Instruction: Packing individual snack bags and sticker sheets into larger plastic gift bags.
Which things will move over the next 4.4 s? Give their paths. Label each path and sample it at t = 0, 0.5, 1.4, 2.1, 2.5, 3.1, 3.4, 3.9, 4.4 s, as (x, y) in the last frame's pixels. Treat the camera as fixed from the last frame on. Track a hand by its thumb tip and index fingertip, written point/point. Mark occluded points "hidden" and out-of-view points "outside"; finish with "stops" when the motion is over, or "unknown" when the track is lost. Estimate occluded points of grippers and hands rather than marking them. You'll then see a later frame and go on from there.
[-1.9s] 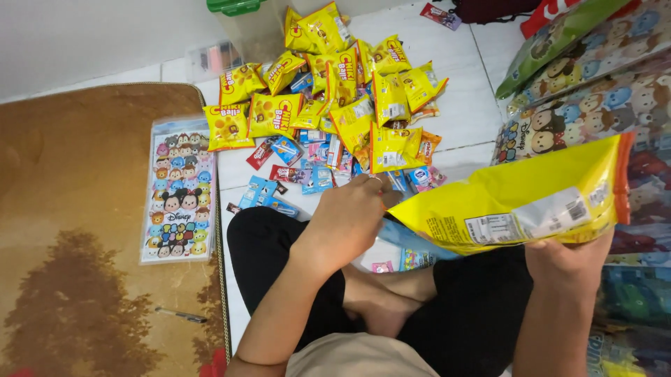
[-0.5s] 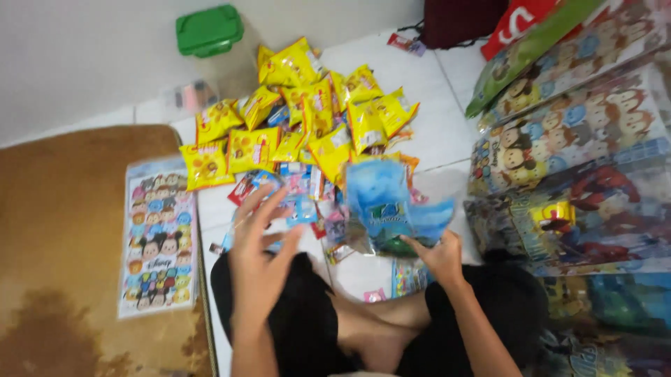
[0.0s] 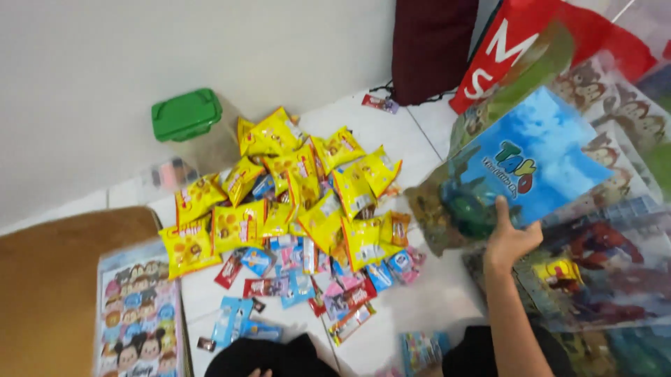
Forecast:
blue Tayo gift bag: (505, 173) (470, 187) stops
Disney Tsum Tsum gift bag: (139, 325) (139, 325) (129, 332) (139, 352) outside (377, 327) (382, 272) (376, 265) (377, 270)
right hand: (505, 195)/(513, 209) (580, 174)/(593, 177) (377, 362)/(382, 336) (378, 362)/(379, 343) (364, 354)/(359, 335) (420, 346)/(426, 351) (422, 353)/(413, 332) (413, 317)/(418, 311) (399, 328)/(409, 326)

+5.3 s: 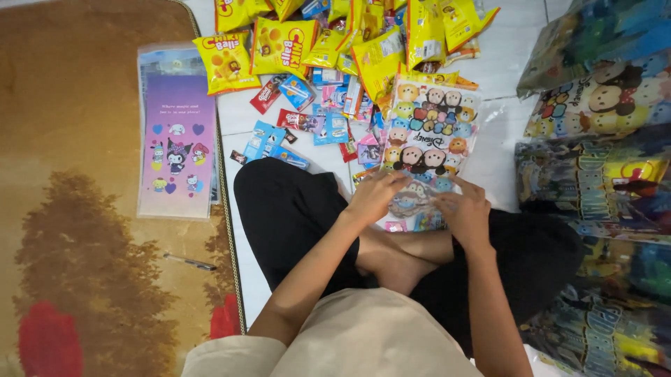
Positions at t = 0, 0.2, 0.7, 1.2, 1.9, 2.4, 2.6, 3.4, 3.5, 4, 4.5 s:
small pink and blue carton: hidden (369, 151) (370, 152) (336, 136) (414, 202) (401, 197) (397, 199) stops
red snack packet: hidden hidden hidden hidden hidden hidden hidden (358, 144) (372, 165) (408, 199) (412, 205)
left hand: (386, 197)/(409, 181) (391, 178)/(398, 157) (358, 163)/(375, 137) (340, 145)/(335, 119) (399, 209)/(419, 190) (394, 190)/(400, 185) (402, 186)/(404, 175) (368, 155)/(366, 142) (383, 171)/(374, 152) (413, 199)/(410, 185) (368, 181)/(365, 174)
right hand: (432, 200)/(441, 190) (438, 202)/(435, 190) (436, 209)/(430, 186) (428, 210)/(425, 184) (429, 214)/(423, 188) (431, 209)/(421, 184) (431, 209)/(423, 184) (432, 204)/(428, 193) (432, 203)/(429, 190) (430, 210)/(428, 193) (427, 209)/(426, 195)

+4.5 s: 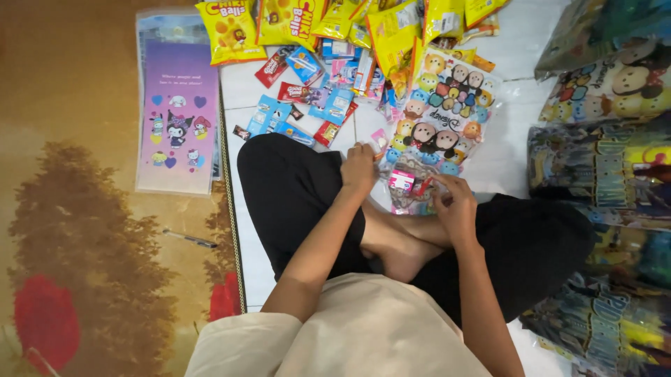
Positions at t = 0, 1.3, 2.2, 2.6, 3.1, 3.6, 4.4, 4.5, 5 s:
orange and yellow wafer bar: (375, 158) (423, 183) hidden hidden hidden hidden hidden hidden hidden
orange-brown snack packet: hidden hidden hidden hidden (451, 26) (422, 180) (431, 188) stops
left hand: (372, 162)/(369, 155) (423, 189)/(423, 180) (401, 100)/(401, 89) (442, 52)/(455, 34) (461, 24)/(466, 14) (441, 174)/(423, 161) (428, 200)/(433, 192) (430, 201)/(434, 194) (378, 160)/(385, 135)
right hand: (433, 190)/(434, 176) (425, 198)/(429, 173) (420, 195)/(431, 171) (425, 193)/(429, 175) (427, 193)/(428, 174) (425, 192)/(434, 179) (445, 197)/(445, 174) (446, 197)/(446, 175) (451, 197)/(453, 176)

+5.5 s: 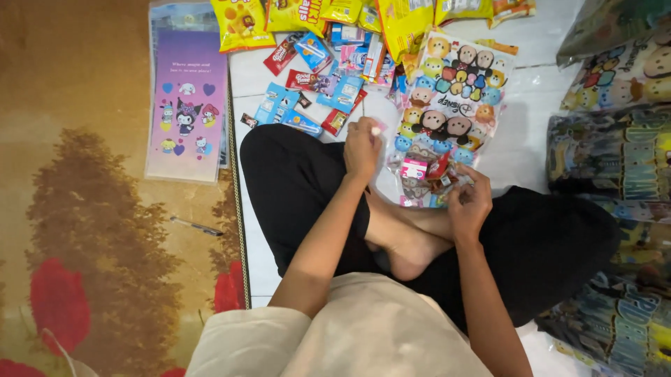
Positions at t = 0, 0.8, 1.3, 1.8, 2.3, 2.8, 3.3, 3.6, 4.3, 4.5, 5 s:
Disney Tsum Tsum gift bag: (451, 113) (450, 114) (443, 114) (445, 115) (447, 115) (449, 116) (434, 139) (437, 143) (436, 202) (442, 207) (440, 216)
small pink and blue carton: (414, 168) (414, 168) (414, 168) (414, 168) (414, 168) (414, 168) (417, 180) (422, 184) (408, 200) hidden hidden
red snack packet: (440, 165) (440, 165) (440, 165) (440, 165) (440, 165) (440, 165) (441, 184) (448, 188) hidden hidden hidden
small dark brown candy: (304, 102) (304, 102) (306, 93) (345, 98) hidden hidden hidden hidden hidden hidden hidden
left hand: (378, 140)/(373, 130) (394, 152)/(400, 139) (311, 92)/(310, 89) (353, 102)/(358, 92) (416, 181)/(419, 172) (394, 165)/(390, 163) (384, 165)/(382, 163) (385, 167)/(385, 163) (390, 195)/(391, 190) (378, 191)/(379, 186) (367, 204)/(368, 182)
right hand: (462, 186)/(464, 166) (462, 189)/(466, 167) (456, 189)/(461, 169) (459, 186)/(462, 167) (456, 186)/(463, 165) (462, 189)/(467, 172) (476, 193)/(484, 178) (491, 194)/(498, 181) (511, 220)/(522, 217) (536, 234)/(549, 234) (549, 237)/(555, 241)

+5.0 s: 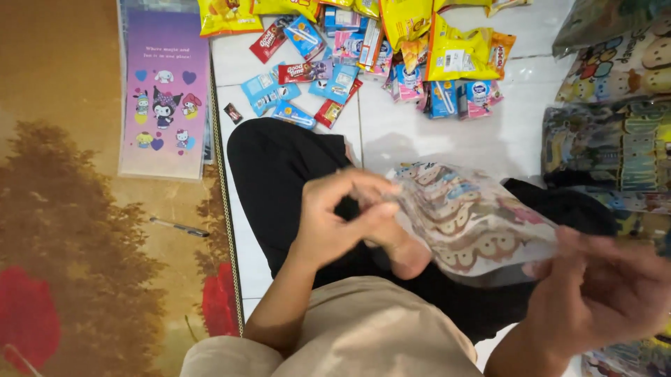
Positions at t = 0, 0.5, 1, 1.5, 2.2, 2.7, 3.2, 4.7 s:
Disney Tsum Tsum gift bag: (467, 218) (477, 154) (429, 86) (411, 88) (405, 103) (431, 88) (429, 79) (453, 94)
left hand: (389, 206)/(388, 182) (430, 184)/(421, 166) (423, 165)/(417, 149) (434, 172)/(425, 156) (423, 147)/(416, 128) (428, 179)/(420, 134) (404, 148)/(394, 112) (392, 116)/(390, 117)
right hand: (580, 237)/(589, 243) (604, 169)/(644, 137) (464, 174)/(488, 155) (476, 161)/(474, 170) (449, 162)/(440, 151) (494, 153)/(464, 135) (440, 169)/(450, 166) (442, 185)/(441, 184)

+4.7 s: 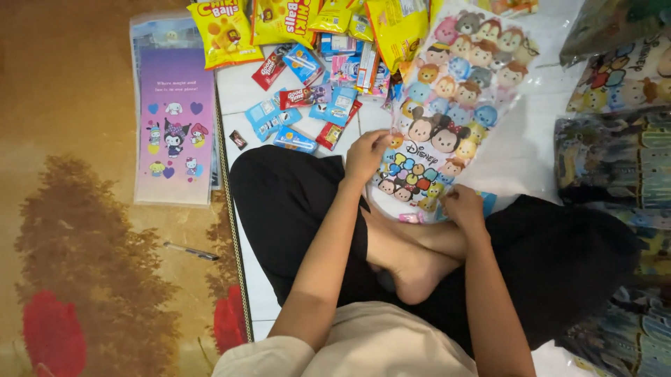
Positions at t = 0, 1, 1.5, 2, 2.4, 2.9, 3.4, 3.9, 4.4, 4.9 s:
Disney Tsum Tsum gift bag: (453, 110) (458, 114) (440, 111) (420, 111) (412, 109) (414, 107) (458, 122) (436, 165) (457, 169) (445, 196)
left hand: (391, 135)/(389, 135) (417, 156)/(394, 114) (407, 153)/(373, 128) (401, 147)/(364, 126) (385, 165)/(370, 140) (398, 161)/(390, 148) (390, 129)/(387, 126) (398, 145)/(391, 107) (405, 146)/(439, 162) (419, 162)/(391, 171)
right hand: (447, 201)/(447, 200) (440, 203)/(445, 197) (433, 191)/(442, 186) (453, 156)/(417, 160) (472, 154)/(414, 153) (444, 182)/(447, 174) (512, 147)/(520, 142) (501, 174)/(524, 163) (555, 179)/(489, 155) (473, 209)/(503, 214)

